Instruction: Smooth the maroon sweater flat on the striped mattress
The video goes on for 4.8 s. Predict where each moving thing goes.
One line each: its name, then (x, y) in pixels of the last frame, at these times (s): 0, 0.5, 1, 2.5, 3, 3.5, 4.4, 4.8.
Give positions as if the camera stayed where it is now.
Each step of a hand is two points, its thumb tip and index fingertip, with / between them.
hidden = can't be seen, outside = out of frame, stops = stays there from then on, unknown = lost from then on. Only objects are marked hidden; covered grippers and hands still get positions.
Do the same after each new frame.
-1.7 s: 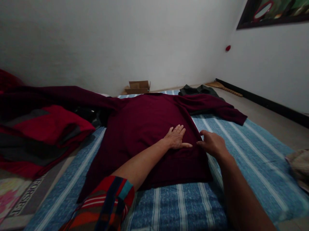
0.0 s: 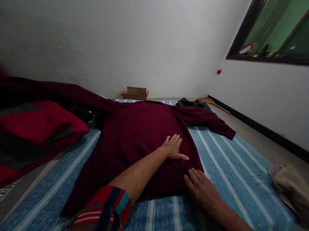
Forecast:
maroon sweater: (142, 142) (143, 142) (139, 144) (140, 149) stops
right hand: (191, 185)/(183, 177) (178, 168)/(174, 168) (174, 178)/(175, 166) unknown

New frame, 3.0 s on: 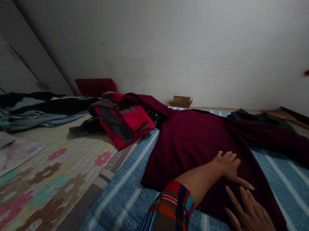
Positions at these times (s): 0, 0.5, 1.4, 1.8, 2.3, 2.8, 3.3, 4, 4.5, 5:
maroon sweater: (200, 151) (200, 151) (200, 151) (200, 151) (200, 151) (200, 151) (200, 151) (200, 151) (200, 139) (199, 137)
left hand: (255, 187)/(241, 162) (256, 188)/(241, 161) (257, 191)/(242, 161) (258, 190)/(241, 160) (257, 190)/(241, 160) (256, 186)/(241, 157) (257, 184)/(242, 157) (253, 180)/(241, 160) stops
right hand: (227, 211)/(225, 192) (227, 212)/(224, 191) (227, 211)/(224, 192) (227, 211)/(224, 191) (226, 210)/(225, 190) (223, 204)/(224, 184) (224, 204)/(226, 184) (253, 190)/(242, 181) (254, 172)/(248, 169) (249, 169)/(245, 172)

